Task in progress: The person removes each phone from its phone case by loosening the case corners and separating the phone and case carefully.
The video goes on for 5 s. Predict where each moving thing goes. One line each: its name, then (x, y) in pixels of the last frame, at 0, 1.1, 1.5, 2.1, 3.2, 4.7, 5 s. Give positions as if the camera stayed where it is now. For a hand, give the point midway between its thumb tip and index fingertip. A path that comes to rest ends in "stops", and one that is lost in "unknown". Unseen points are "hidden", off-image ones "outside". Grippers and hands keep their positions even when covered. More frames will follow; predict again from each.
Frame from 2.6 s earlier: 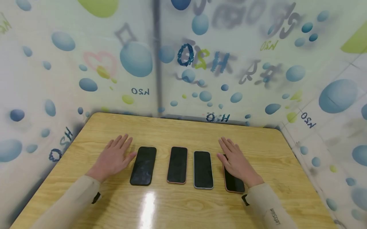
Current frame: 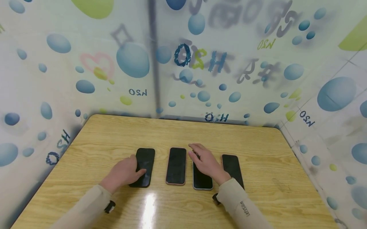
black-screen smartphone with silver-blue edge: (143, 167) (145, 166) (148, 165) (155, 159) (172, 157) stops
black phone case: (143, 167) (145, 166) (148, 165) (155, 159) (172, 157) stops
left hand: (136, 164) (138, 167) (140, 164) (146, 160) (162, 157) stops
right hand: (186, 149) (183, 149) (182, 148) (180, 147) (180, 142) (182, 145) (183, 144)

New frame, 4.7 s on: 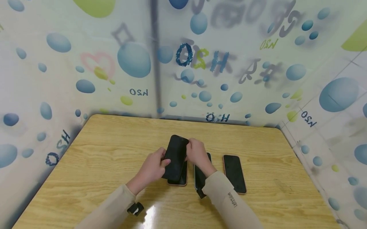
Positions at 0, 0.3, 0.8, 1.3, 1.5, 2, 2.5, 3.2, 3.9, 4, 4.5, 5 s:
black-screen smartphone with silver-blue edge: (175, 158) (175, 158) (174, 157) (174, 157) (174, 157) (174, 155) (173, 154) (171, 149) (167, 143) (167, 143) (169, 144) (171, 144)
black phone case: (175, 158) (175, 158) (174, 157) (174, 157) (174, 157) (174, 155) (173, 154) (171, 149) (167, 143) (167, 143) (169, 144) (171, 144)
left hand: (166, 160) (165, 160) (163, 159) (162, 160) (163, 159) (163, 158) (163, 154) (161, 151) (158, 147) (157, 146) (159, 147) (161, 146)
right hand: (184, 146) (185, 145) (183, 144) (182, 144) (183, 144) (182, 142) (181, 140) (176, 144) (172, 154) (172, 156) (173, 160) (173, 160)

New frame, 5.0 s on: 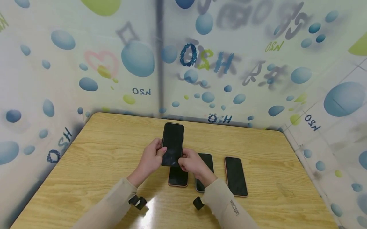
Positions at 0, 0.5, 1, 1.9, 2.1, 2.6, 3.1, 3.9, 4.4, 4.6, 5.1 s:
black phone case: (173, 144) (171, 144) (169, 144) (168, 146) (168, 146) (169, 147) (169, 148) (169, 149) (167, 150) (163, 151) (160, 151)
left hand: (163, 146) (161, 146) (159, 146) (158, 147) (158, 148) (159, 148) (161, 149) (160, 149) (159, 150) (157, 151) (153, 152)
right hand: (175, 160) (173, 160) (172, 159) (175, 152) (175, 153) (173, 154) (172, 155) (175, 152) (176, 152) (177, 152) (179, 150)

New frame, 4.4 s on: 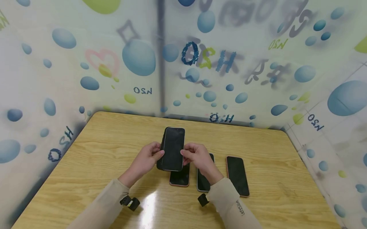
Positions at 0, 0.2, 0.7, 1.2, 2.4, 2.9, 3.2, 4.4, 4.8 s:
black-screen smartphone with silver-blue edge: (173, 149) (174, 149) (177, 148) (178, 146) (173, 143) (174, 138) (174, 137) (166, 134) (165, 133)
black phone case: (169, 149) (164, 150) (162, 151) (160, 151) (156, 147) (151, 150) (149, 150) stops
left hand: (160, 150) (159, 151) (154, 152) (151, 152) (146, 150) (141, 153) stops
right hand: (178, 151) (178, 152) (180, 150) (183, 148) (178, 150) (179, 145) (179, 143) (168, 138) (166, 138)

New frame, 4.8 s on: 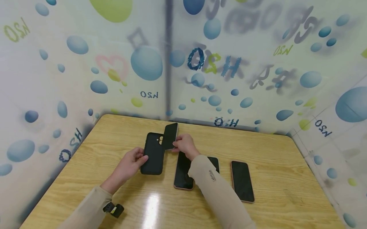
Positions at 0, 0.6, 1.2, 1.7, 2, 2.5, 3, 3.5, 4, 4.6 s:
black phone case: (153, 154) (152, 155) (152, 156) (153, 160) (153, 162) (152, 166) stops
left hand: (144, 155) (144, 156) (143, 157) (144, 161) (144, 162) (143, 166) (141, 168) (139, 167) (152, 166) (171, 170)
right hand: (171, 141) (174, 141) (185, 148) (191, 153) (192, 156) (193, 158) (193, 159) (195, 159) (198, 158) (199, 158)

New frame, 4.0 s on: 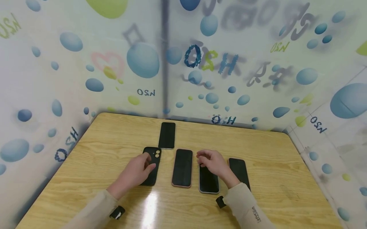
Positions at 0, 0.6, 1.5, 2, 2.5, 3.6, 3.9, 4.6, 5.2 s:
left hand: (150, 164) (168, 168) (179, 170) (180, 169) (178, 167) (174, 165) stops
right hand: (195, 156) (197, 156) (198, 155) (198, 154) (198, 154) (195, 153) (193, 151) (193, 153) (193, 148)

